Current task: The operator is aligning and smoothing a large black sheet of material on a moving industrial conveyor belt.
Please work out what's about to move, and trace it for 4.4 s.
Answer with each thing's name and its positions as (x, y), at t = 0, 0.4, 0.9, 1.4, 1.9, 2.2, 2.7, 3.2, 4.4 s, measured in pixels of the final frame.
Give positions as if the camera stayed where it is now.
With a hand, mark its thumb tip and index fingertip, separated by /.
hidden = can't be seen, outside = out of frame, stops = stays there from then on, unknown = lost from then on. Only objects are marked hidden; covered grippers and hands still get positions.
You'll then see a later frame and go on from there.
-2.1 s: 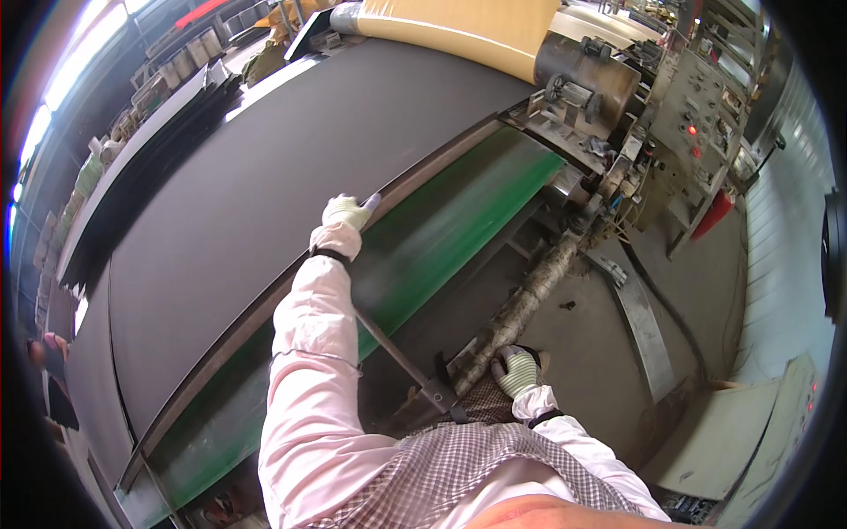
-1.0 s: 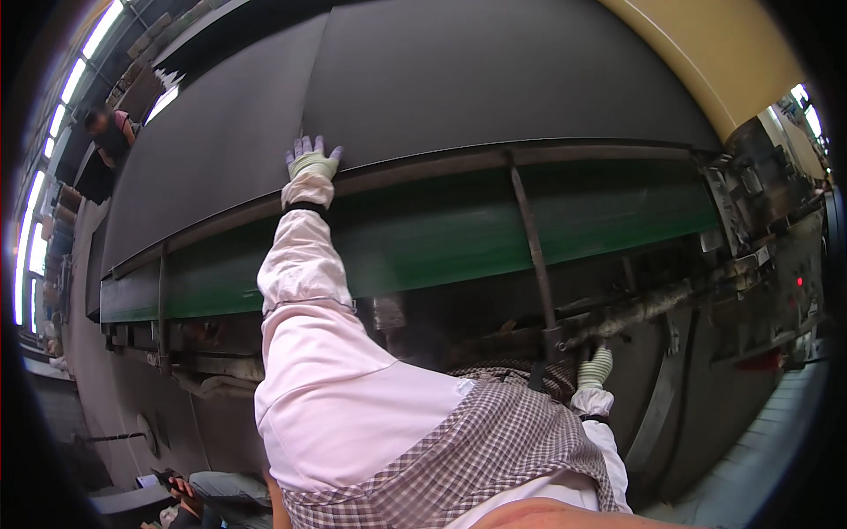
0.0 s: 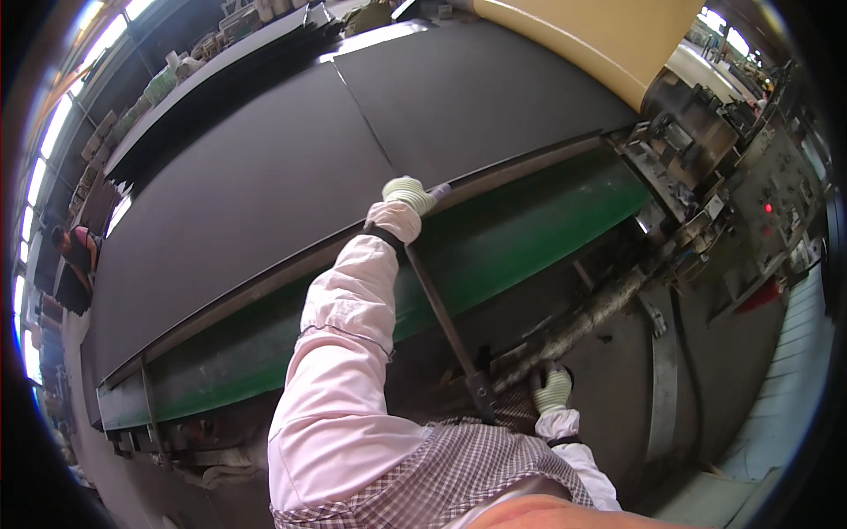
large black sheet: (483, 93) (531, 82) (531, 82) (531, 82) hidden hidden hidden hidden hidden
large black sheet: (238, 205) (277, 178) (327, 152) (365, 134) (407, 110) (396, 123) (312, 165) (369, 142) (498, 95)
large black sheet: hidden hidden hidden hidden (130, 265) (130, 265) (130, 265) (138, 293) (255, 197)
left hand: (446, 187)/(415, 194) (434, 186)/(418, 164) (275, 243)/(263, 245) (370, 208)/(352, 205) (476, 175)/(447, 176) (453, 182)/(451, 173) (290, 237)/(279, 242) (256, 253)/(238, 247) (432, 184)/(418, 165)
right hand: (535, 373)/(541, 368) (535, 374)/(541, 368) (533, 372)/(543, 365) (531, 371)/(540, 364) (528, 375)/(538, 365) (530, 374)/(539, 367) (544, 365)/(551, 358) (547, 368)/(556, 359) (539, 372)/(546, 369)

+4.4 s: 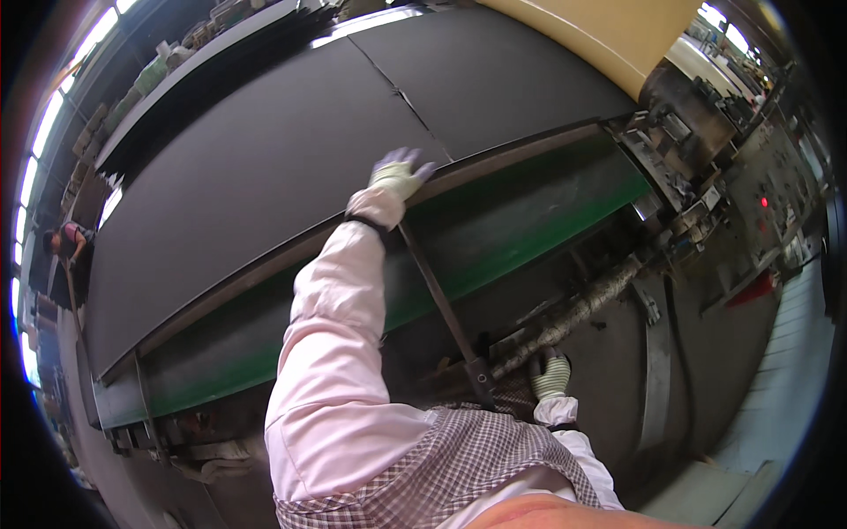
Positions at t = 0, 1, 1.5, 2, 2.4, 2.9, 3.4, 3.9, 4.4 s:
large black sheet: (251, 179) (352, 128) (392, 120) (406, 102) (336, 138) (355, 132) (412, 114) (473, 96) (506, 75)
large black sheet: hidden hidden (122, 272) (122, 272) (122, 272) (122, 272) (160, 249) (245, 193) (312, 150)
left hand: (429, 168)/(414, 149) (288, 221)/(277, 219) (401, 183)/(374, 179) (480, 160)/(462, 152) (283, 219)/(265, 217) (300, 210)/(278, 198) (314, 214)/(296, 201) (411, 167)/(391, 169) (367, 170)/(351, 156)

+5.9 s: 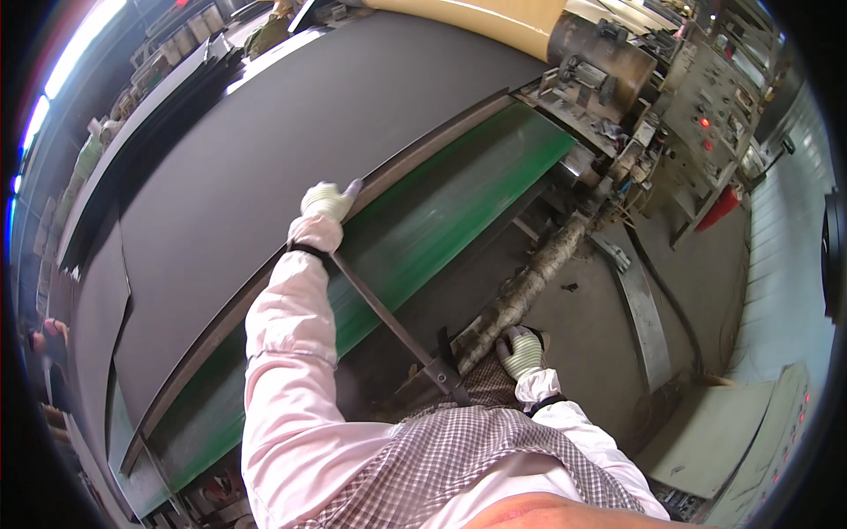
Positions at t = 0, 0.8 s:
large black sheet: (285, 159) (228, 212)
left hand: (359, 182)/(335, 196) (227, 279)/(213, 284)

